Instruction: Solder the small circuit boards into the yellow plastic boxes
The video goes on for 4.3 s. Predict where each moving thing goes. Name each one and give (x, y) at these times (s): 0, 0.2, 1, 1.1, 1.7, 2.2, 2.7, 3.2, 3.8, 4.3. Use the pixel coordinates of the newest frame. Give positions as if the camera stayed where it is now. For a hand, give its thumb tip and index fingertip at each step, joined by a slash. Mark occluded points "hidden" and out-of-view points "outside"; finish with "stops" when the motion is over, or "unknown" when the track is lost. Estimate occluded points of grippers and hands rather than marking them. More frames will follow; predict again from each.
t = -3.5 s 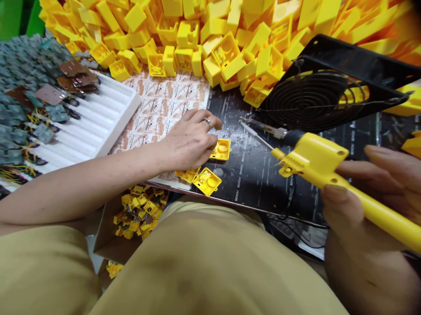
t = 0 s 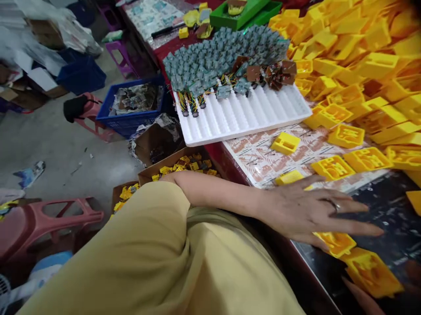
yellow plastic box: hidden (367, 265) (374, 266) (365, 262) (376, 271) (381, 280) (392, 284) (388, 284) stops
yellow plastic box: (289, 179) (293, 180) (309, 188) (301, 188) (302, 203) (323, 228) (314, 216) stops
yellow plastic box: (332, 168) (332, 168) (332, 168) (332, 168) (332, 168) (332, 168) (373, 208) (369, 209) (414, 241) outside
yellow plastic box: (285, 143) (285, 143) (285, 143) (285, 143) (285, 143) (285, 143) (285, 143) (330, 153) (352, 193) (386, 236)
yellow plastic box: (367, 158) (367, 158) (367, 158) (367, 158) (367, 158) (367, 158) (367, 158) (367, 158) (367, 158) (383, 153)
left hand: (325, 238)/(370, 227) (302, 206)/(302, 203) (321, 185)/(342, 176) (315, 182)/(336, 181) (297, 211)/(336, 202) (330, 244)/(374, 236) (401, 231)/(395, 189) (324, 162)/(338, 148) (346, 191)/(337, 179) (378, 175)/(381, 170)

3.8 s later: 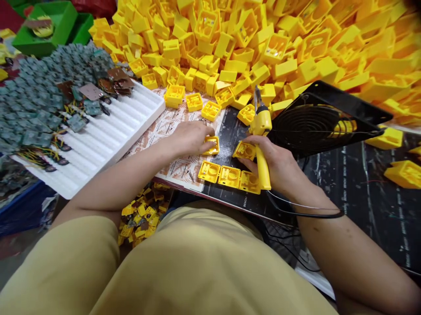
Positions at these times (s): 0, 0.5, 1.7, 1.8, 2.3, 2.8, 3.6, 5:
yellow soldering gun: (262, 128) (273, 130) (296, 144) (299, 155) (265, 159) (265, 159) (232, 153) (262, 159)
yellow plastic box: (245, 151) (249, 157) (251, 166) (251, 166) (246, 166) (245, 165) (249, 163) (249, 163)
yellow plastic box: (210, 145) (230, 162) stops
yellow plastic box: (211, 111) (212, 109) (215, 158) stops
small green circuit board: hidden hidden hidden hidden hidden hidden (180, 115) (166, 169)
left hand: (213, 143)/(210, 138) (215, 125)/(218, 119) (152, 100)/(151, 73) (128, 82)/(119, 70) (127, 103)/(133, 72) (94, 39)/(90, 34) (177, 109)/(182, 116) (161, 162)/(171, 160)
right hand: (241, 158)/(241, 144) (247, 163)/(250, 146) (262, 173)/(267, 153) (264, 182)/(270, 161) (242, 182)/(241, 169) (241, 183)/(240, 170) (207, 185)/(209, 169) (233, 181)/(234, 176)

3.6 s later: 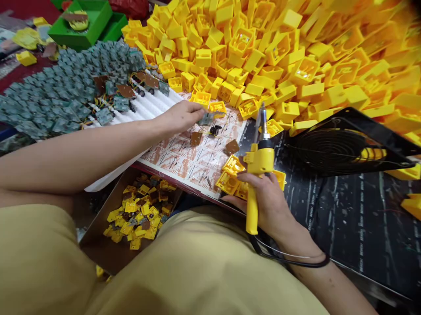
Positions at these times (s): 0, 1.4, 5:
yellow soldering gun: (259, 164) (293, 175) hidden
small green circuit board: (206, 120) (173, 147) (173, 147)
left hand: (205, 114)/(206, 121) (184, 164)/(192, 163) (221, 179)/(213, 179)
right hand: (227, 193)/(234, 178) (256, 192)/(263, 188) unknown

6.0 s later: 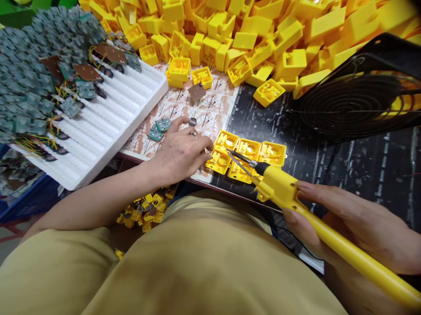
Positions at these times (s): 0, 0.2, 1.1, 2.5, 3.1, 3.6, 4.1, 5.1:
yellow soldering gun: (281, 189) (284, 188) (279, 188) (296, 166) (269, 172) (282, 166) (263, 163) (288, 169)
left hand: (210, 151)/(208, 153) (209, 151)/(208, 155) (209, 151)/(207, 152) (214, 135)/(215, 139) (214, 140)/(213, 144) (215, 135)/(215, 138) (219, 132)/(216, 137) (216, 139)/(213, 142)
right hand: (289, 205)/(292, 186) (290, 204)/(294, 185) (299, 204)/(298, 204) (297, 185)/(322, 158) (271, 187)/(282, 193) (285, 182)/(289, 186) (265, 181)/(277, 182) (290, 188)/(295, 174)

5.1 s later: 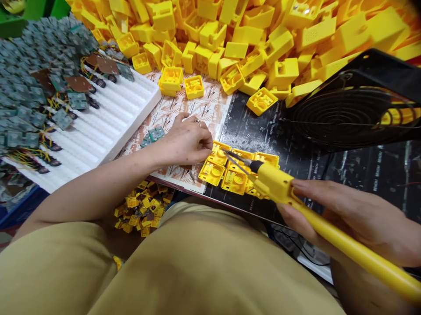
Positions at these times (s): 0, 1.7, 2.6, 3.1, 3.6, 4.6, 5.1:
yellow soldering gun: (276, 185) hidden (301, 198) (298, 174) (296, 153) (300, 161) (325, 176)
yellow plastic box: (255, 188) (255, 188) (255, 188) (255, 188) (259, 185) (263, 187) (262, 189)
small green circuit board: (147, 140) (147, 140) (147, 140) (157, 134) (179, 140) (233, 154) (221, 151)

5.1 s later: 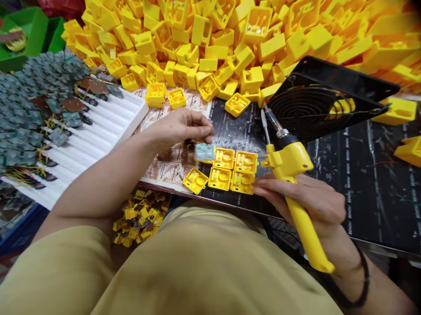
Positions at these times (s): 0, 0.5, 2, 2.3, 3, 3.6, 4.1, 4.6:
yellow soldering gun: (289, 163) hidden (287, 178) (312, 170) (276, 186) (271, 182) (275, 174) (277, 167)
small green circuit board: (205, 152) (207, 169) hidden (204, 165) hidden hidden hidden (206, 155)
small green circuit board: (159, 137) (159, 137) (159, 137) (159, 137) (159, 137) (159, 137) (159, 137) (172, 141)
left hand: (213, 137)/(216, 141) (213, 152)/(212, 154) (214, 153)/(212, 149) (206, 147)/(207, 146) (212, 157)/(209, 162) (214, 158)/(209, 162) (213, 157)/(208, 161) (183, 135)/(194, 129)

